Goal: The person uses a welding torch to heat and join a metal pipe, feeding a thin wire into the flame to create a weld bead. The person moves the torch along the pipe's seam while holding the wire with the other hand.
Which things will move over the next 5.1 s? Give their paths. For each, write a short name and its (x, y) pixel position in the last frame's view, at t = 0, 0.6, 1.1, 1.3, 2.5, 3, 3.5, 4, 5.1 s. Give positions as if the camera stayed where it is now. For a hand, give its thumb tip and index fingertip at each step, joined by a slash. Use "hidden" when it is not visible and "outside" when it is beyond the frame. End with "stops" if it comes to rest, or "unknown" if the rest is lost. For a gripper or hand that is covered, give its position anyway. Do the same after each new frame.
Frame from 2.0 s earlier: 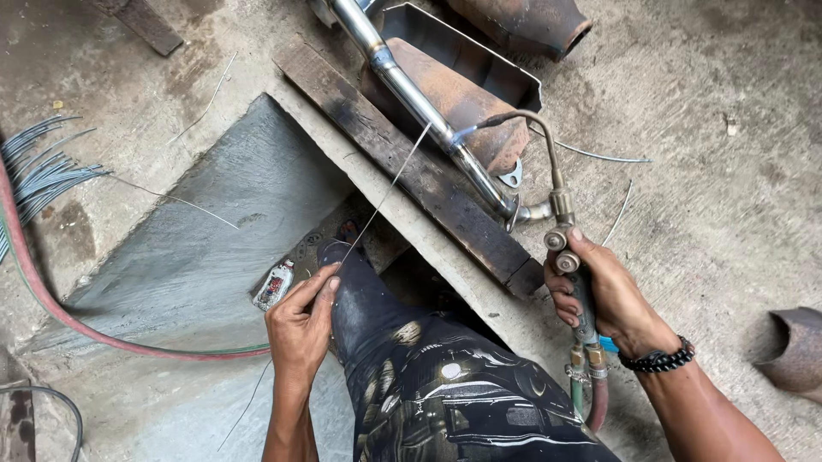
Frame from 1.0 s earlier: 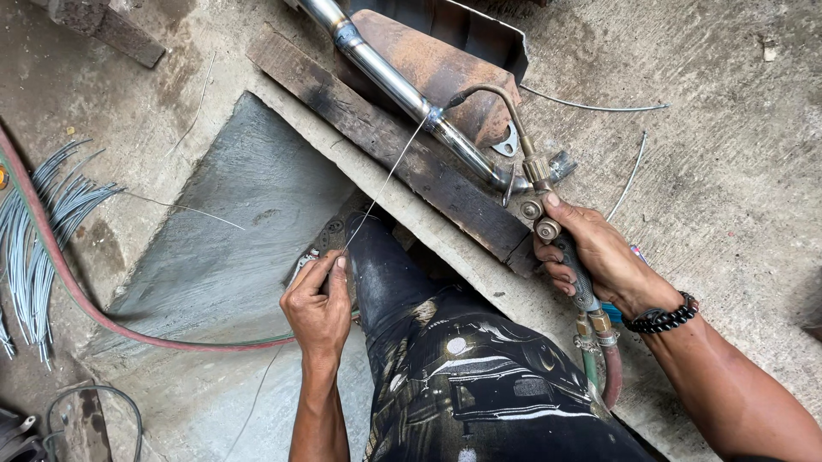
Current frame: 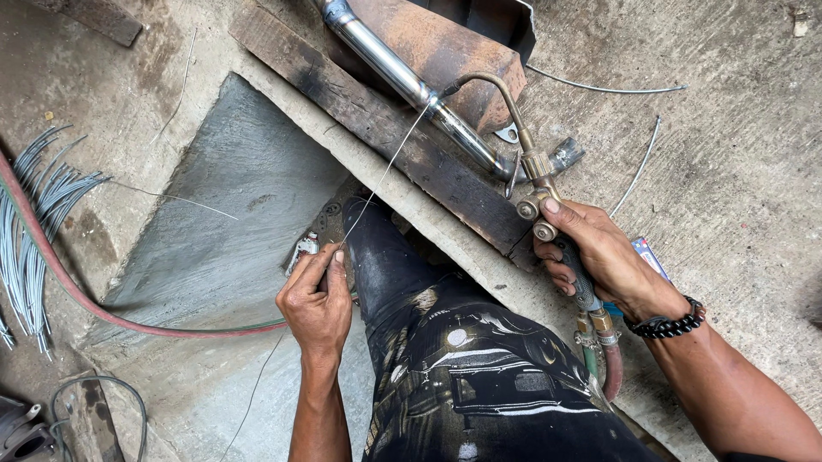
right hand: (544, 199)/(534, 235) (541, 195)/(534, 239) (540, 193)/(537, 239) (541, 192)/(538, 238) (539, 200)/(537, 240) (539, 202)/(539, 244) (537, 204)/(536, 243) (535, 204)/(532, 242) (531, 210)/(530, 248)

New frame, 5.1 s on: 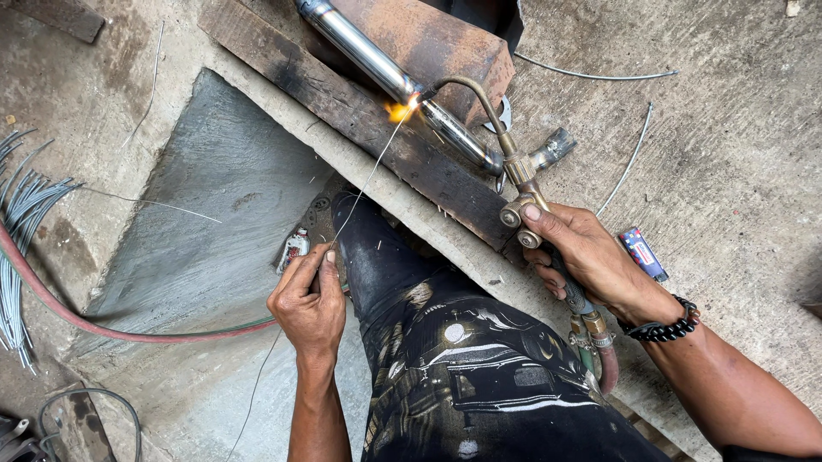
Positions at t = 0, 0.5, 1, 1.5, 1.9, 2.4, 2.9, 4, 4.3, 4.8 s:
brass gas welding torch: (529, 203) (528, 206) (537, 209) (630, 276) (653, 309) (670, 352) (667, 343) (607, 303) (579, 314) (512, 270)
thin filler wire: (361, 193) (360, 195) (357, 195) (293, 196) (233, 184) (274, 131) (270, 133) (22, 305) (79, 252) (119, 279)
dark wooden beam: (365, 128) (365, 128) (365, 128) (365, 128) (365, 128) (365, 128) (388, 145) (29, 215) (36, 143) (52, 130)
left hand: (326, 254)/(332, 247) (327, 254)/(333, 247) (323, 257)/(330, 251) (280, 254)/(288, 247) (225, 133)/(218, 130) (258, 0)/(220, 49) (255, 15)/(215, 46) outside outside outside
right hand: (525, 207)/(525, 246) (521, 211)/(524, 249) (546, 201)/(536, 254) (615, 308)/(588, 298) (630, 344)/(605, 338) (642, 384)/(619, 369) (643, 373)/(623, 350) (590, 336)/(574, 301) (566, 348)/(554, 309) (500, 286)/(493, 294)

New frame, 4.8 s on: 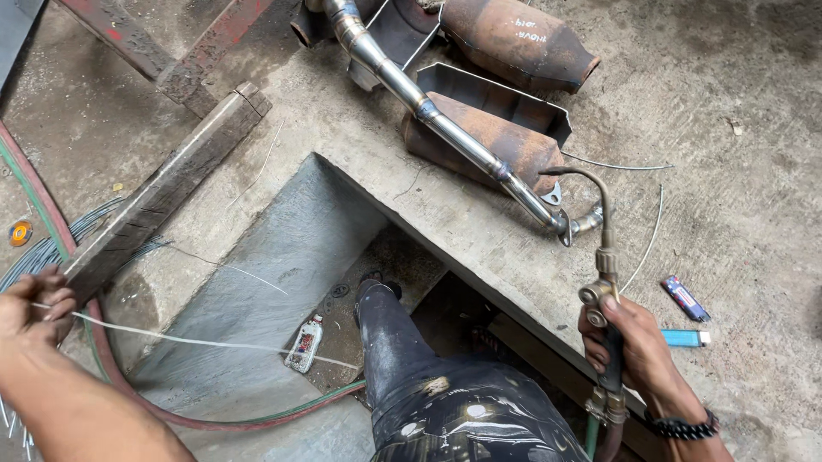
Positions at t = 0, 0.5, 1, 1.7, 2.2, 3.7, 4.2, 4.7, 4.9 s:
brass gas welding torch: (606, 287) (583, 261) (582, 275) (622, 252) (615, 249) (609, 244) stops
thin filler wire: (173, 338) (188, 275) (368, 270) (464, 262) (472, 259) stops
dark wooden beam: (161, 195) (187, 184) stops
left hand: (35, 270)/(54, 269) (206, 295)/(242, 304) (370, 303)/(370, 298) (448, 295)/(448, 288) (455, 290)/(457, 282) (460, 285)/(462, 278) stops
right hand: (602, 298)/(587, 314) (578, 270)/(581, 292) (583, 282)/(576, 307) (633, 256)/(615, 285) (615, 257)/(607, 282) (609, 251)/(603, 278) stops

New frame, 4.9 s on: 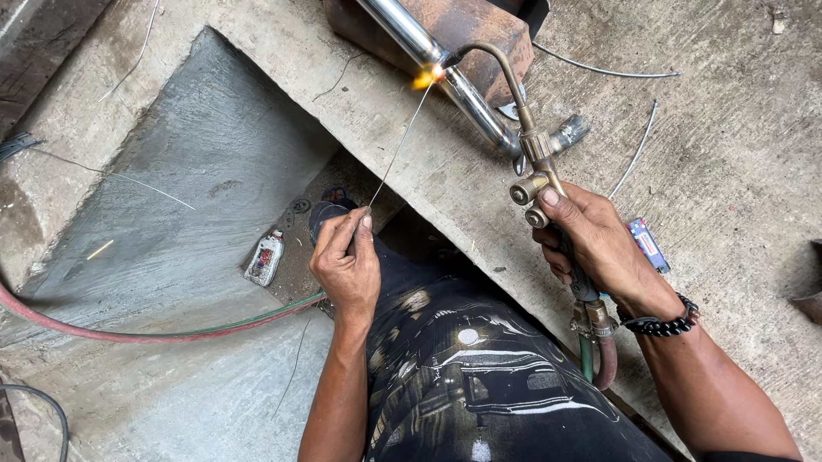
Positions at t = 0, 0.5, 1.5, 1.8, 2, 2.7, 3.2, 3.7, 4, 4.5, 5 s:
right hand: (543, 192)/(535, 226) (543, 194)/(534, 225) (543, 193)/(533, 225) (542, 195)/(532, 227) (541, 196)/(532, 228) (543, 194)/(530, 227) (534, 203)/(528, 232) stops

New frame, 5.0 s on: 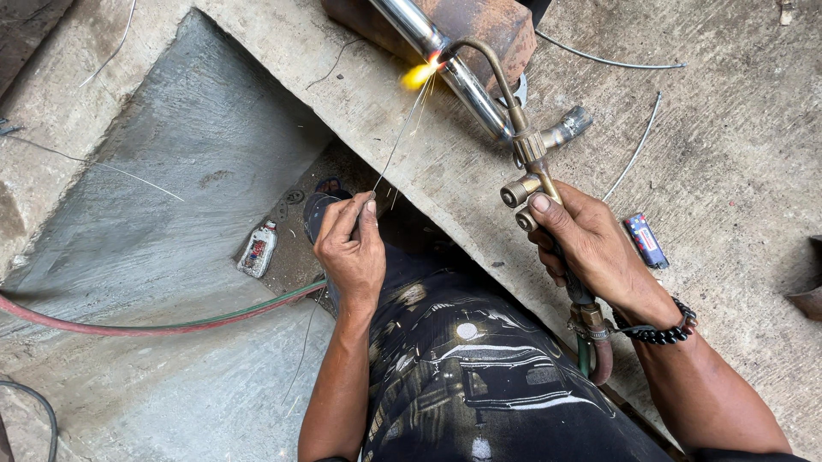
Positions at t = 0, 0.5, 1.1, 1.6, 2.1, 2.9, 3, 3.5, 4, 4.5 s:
brass gas welding torch: (539, 181) (536, 183) (536, 182) (533, 183) (534, 184) (543, 201) (552, 209) (643, 195) (547, 123) (432, 62)
thin filler wire: (383, 173) (382, 173) (383, 172) (384, 172) (385, 171) (367, 180) (360, 185) (292, 180) (253, 122) (198, 58)
left hand: (367, 201)/(371, 191) (369, 200)/(374, 190) (368, 197)/(373, 188) (370, 195)/(375, 186) (372, 194)/(377, 185) (354, 209)/(357, 199) (347, 218)/(351, 208) (286, 218)/(291, 200) (243, 186)/(248, 150) (168, 97)/(181, 92)
right hand: (534, 197)/(527, 229) (529, 197)/(526, 228) (530, 197)/(527, 229) (528, 197)/(526, 230) (528, 198)/(527, 231) (546, 203)/(526, 234) (556, 215)/(535, 240) (652, 233)/(599, 208) (555, 135)/(525, 180) (437, 66)/(420, 124)

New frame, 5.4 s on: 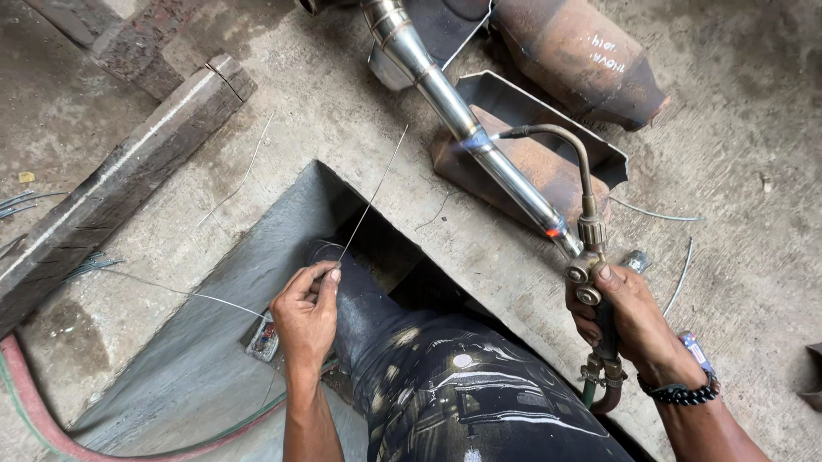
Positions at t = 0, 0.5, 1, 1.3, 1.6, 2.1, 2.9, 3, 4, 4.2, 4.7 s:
brass gas welding torch: (593, 259) (593, 263) (586, 261) (582, 258) (570, 251) (565, 240) stops
thin filler wire: (356, 231) (356, 238) (356, 238) (361, 235) (375, 228) (383, 224) stops
left hand: (332, 271)/(336, 266) (333, 279)/(339, 275) (336, 274)/(341, 269) (338, 264)/(345, 258) (345, 256)/(352, 250) (357, 249)/(364, 241) (354, 247)/(362, 239) (355, 247)/(363, 240) (358, 243)/(367, 236) stops
right hand: (597, 263)/(574, 294) (592, 268)/(592, 304) (591, 270)/(573, 293) (577, 271)/(567, 294) (569, 265)/(571, 294) (560, 254)/(567, 273) (556, 257)/(560, 275) (557, 257)/(561, 276) (554, 248)/(550, 280) stops

